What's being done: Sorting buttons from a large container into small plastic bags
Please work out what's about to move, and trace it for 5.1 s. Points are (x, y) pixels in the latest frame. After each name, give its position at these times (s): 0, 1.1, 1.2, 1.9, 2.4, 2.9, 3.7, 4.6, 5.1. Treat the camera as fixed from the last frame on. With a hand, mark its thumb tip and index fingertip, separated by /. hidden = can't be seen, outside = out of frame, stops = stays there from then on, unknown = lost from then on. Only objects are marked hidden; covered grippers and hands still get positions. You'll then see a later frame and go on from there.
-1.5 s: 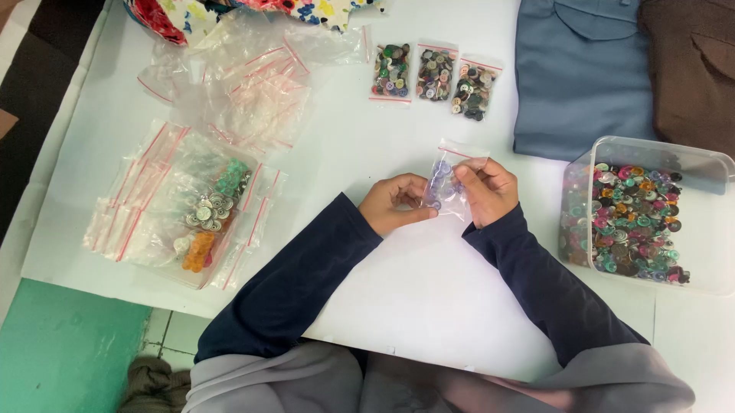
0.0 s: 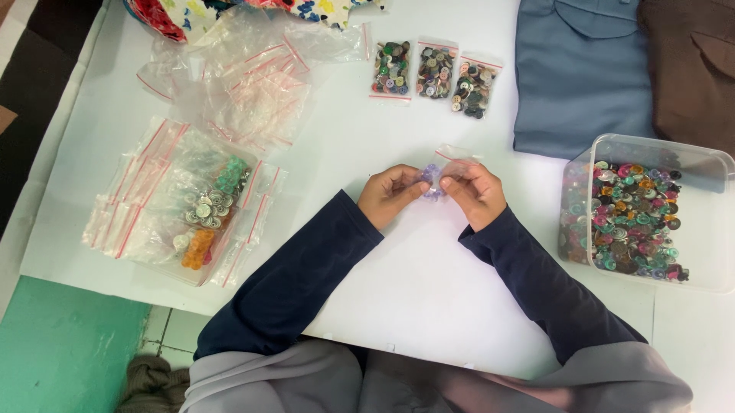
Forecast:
small zip bag of purple buttons: (443, 176) (438, 179) (436, 180) (442, 175) (439, 173) (452, 172) (459, 171) (455, 173) (453, 178)
left hand: (428, 185)/(427, 179) (428, 208)/(427, 186) (423, 210)/(424, 188) (426, 191)/(424, 186) (426, 194)/(422, 188) (425, 190)/(426, 180) (429, 198)/(426, 192) (426, 197)/(428, 191) (429, 204)/(429, 184)
right hand: (442, 180)/(445, 173) (433, 189)/(435, 180) (431, 193)/(432, 183) (438, 186)/(438, 175) (435, 194)/(436, 177) (440, 187)/(445, 170) (436, 188)/(442, 171) (438, 194)/(441, 176) (436, 192)/(442, 178)

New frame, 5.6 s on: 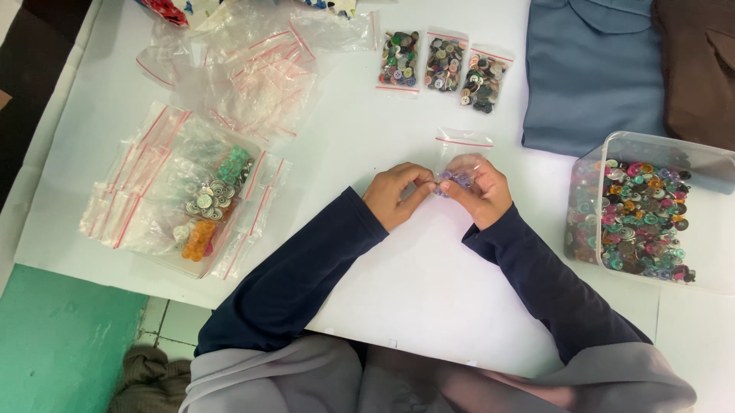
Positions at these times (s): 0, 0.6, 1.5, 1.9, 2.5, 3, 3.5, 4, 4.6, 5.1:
small zip bag of purple buttons: (457, 169) (448, 171) (440, 180) (430, 181) (444, 175) (445, 174) (450, 176) (449, 177) (442, 183) (430, 201)
left hand: (431, 185)/(433, 183) (434, 195)/(426, 173) (434, 182)/(423, 182) (437, 206)/(428, 193) (439, 199)/(433, 184) (436, 196)/(430, 186) (435, 197)/(429, 192) (431, 185)/(430, 180) (423, 196)/(422, 187) (418, 171)/(419, 178)
right hand: (440, 184)/(449, 168) (455, 175)/(452, 167) (447, 179)/(444, 172) (440, 192)/(439, 174) (451, 182)/(454, 167) (446, 185)/(450, 169) (444, 189)/(446, 169) (443, 185)/(446, 169) (454, 169)/(448, 173) (450, 173)/(435, 186)

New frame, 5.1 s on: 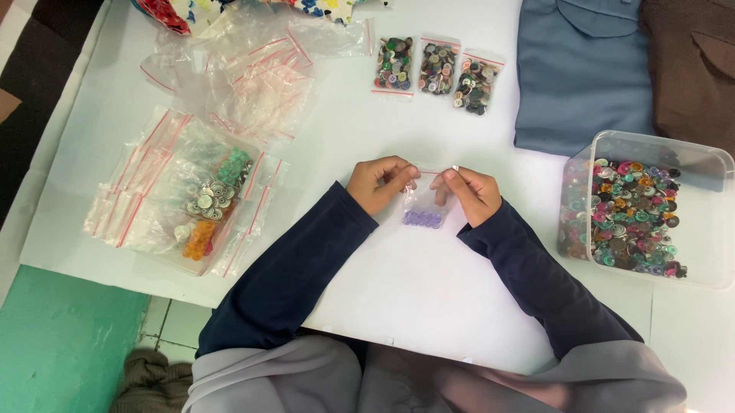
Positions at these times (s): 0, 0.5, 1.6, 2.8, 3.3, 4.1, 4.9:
small zip bag of purple buttons: (427, 200) (424, 208) (166, 199) (224, 170) (228, 174) (230, 166) (230, 166)
left hand: (415, 170)/(416, 177) (419, 182)/(419, 187) (108, 189)/(134, 204) (231, 203)/(224, 198) (223, 205)/(211, 194) (299, 258)/(294, 238) (432, 221)/(434, 191)
right hand: (446, 172)/(432, 184) (435, 177)/(424, 191) (182, 203)/(181, 193) (227, 144)/(200, 121) (244, 181)/(240, 180) (280, 200)/(273, 189) (449, 218)/(452, 190)

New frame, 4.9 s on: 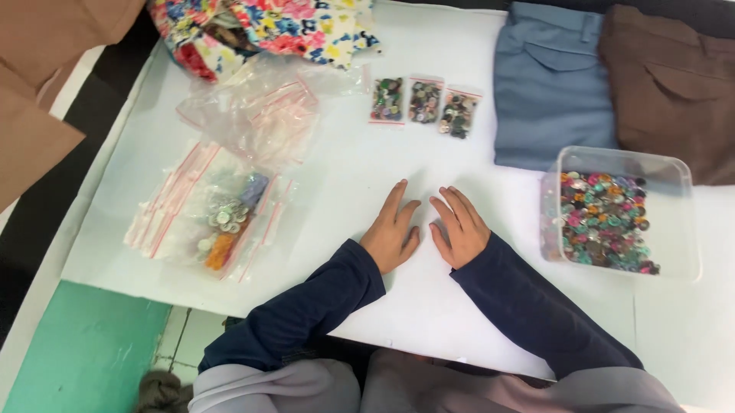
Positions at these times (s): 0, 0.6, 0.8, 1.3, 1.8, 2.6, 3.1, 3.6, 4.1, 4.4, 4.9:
pink button: hidden hidden hidden hidden hidden hidden hidden hidden (606, 207) (633, 189) (582, 174)
left hand: (416, 226)/(417, 200) (584, 265)/(613, 177) (561, 255)/(609, 186) (569, 231)/(586, 204) (612, 197)/(632, 193) (613, 217)/(646, 176) (579, 236)/(587, 215) (582, 224)/(583, 223) (606, 211)/(606, 200) (632, 194)/(633, 185) (568, 178)/(587, 177)
right hand: (431, 222)/(430, 197) (580, 253)/(609, 189) (573, 251)/(597, 202) (604, 241)/(599, 210) (641, 208)/(642, 194) (634, 215)/(637, 201) (600, 232)/(602, 213) (615, 225)/(612, 210) (602, 232)/(599, 221) (604, 236)/(596, 222) (600, 230)/(593, 223)

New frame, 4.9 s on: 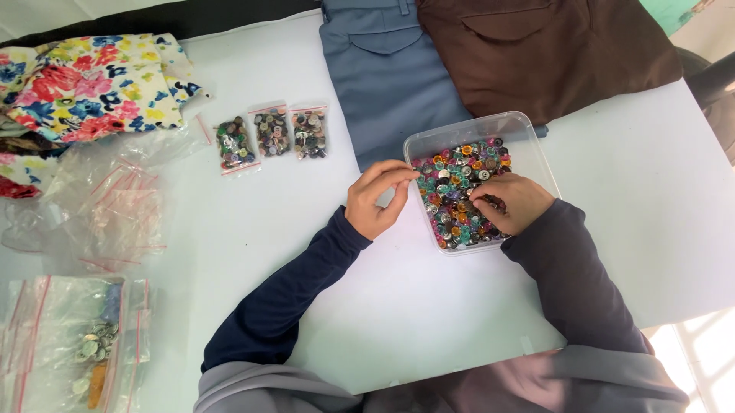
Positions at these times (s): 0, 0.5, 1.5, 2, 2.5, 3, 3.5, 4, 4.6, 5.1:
pink button: (415, 172) (398, 201) (365, 225) (355, 224) (339, 218) stops
pink button: hidden hidden (434, 199) (400, 209) (363, 220) (368, 211) stops
left hand: (405, 179)/(418, 174) (401, 205)/(401, 196) (368, 228)/(369, 223) (357, 228)/(358, 222) (345, 223)/(345, 213) (340, 219)/(344, 207) (353, 230)/(350, 206) (450, 235)/(451, 198) (446, 203)/(441, 211) (457, 182)/(458, 175)
right hand: (475, 201)/(469, 195) (473, 194)/(465, 189) (436, 207)/(428, 194) (433, 203)/(421, 192) (363, 222)/(358, 215) (369, 214)/(360, 204) (361, 243)/(354, 228) (459, 217)/(460, 196) (461, 222)/(457, 205) (469, 192)/(474, 169)

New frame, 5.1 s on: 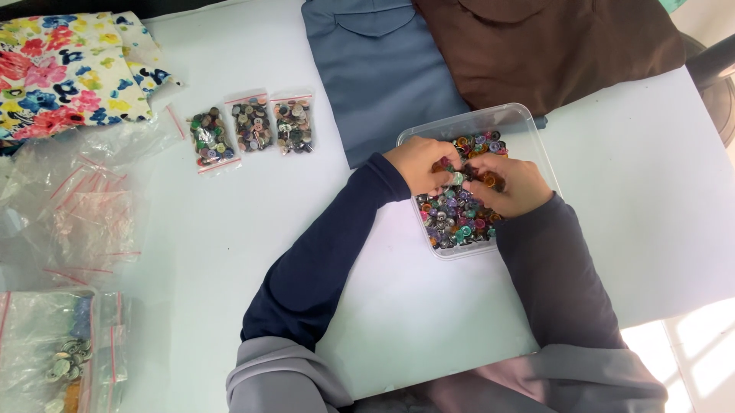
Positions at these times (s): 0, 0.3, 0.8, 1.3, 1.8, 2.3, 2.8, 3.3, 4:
pink button: hidden hidden hidden (453, 171) (373, 201) (272, 228) (265, 228) stops
pink button: hidden (481, 166) (480, 160) (478, 168) (394, 205) (308, 244) (286, 227) stops
left hand: (453, 177)/(454, 170) (446, 169)/(457, 160) (452, 166)/(455, 171) (456, 179)/(459, 160) (377, 206)/(381, 195) (276, 235)/(274, 224) (270, 239)/(268, 229) (274, 241)/(269, 226) (345, 267)/(344, 252)
right hand: (464, 187)/(470, 162) (479, 172)/(461, 160) (478, 163)/(477, 155) (487, 172)/(474, 161) (409, 257)/(410, 261) (306, 248)/(306, 241) (280, 229)/(286, 222) (283, 233)/(284, 219) (377, 262)/(372, 254)

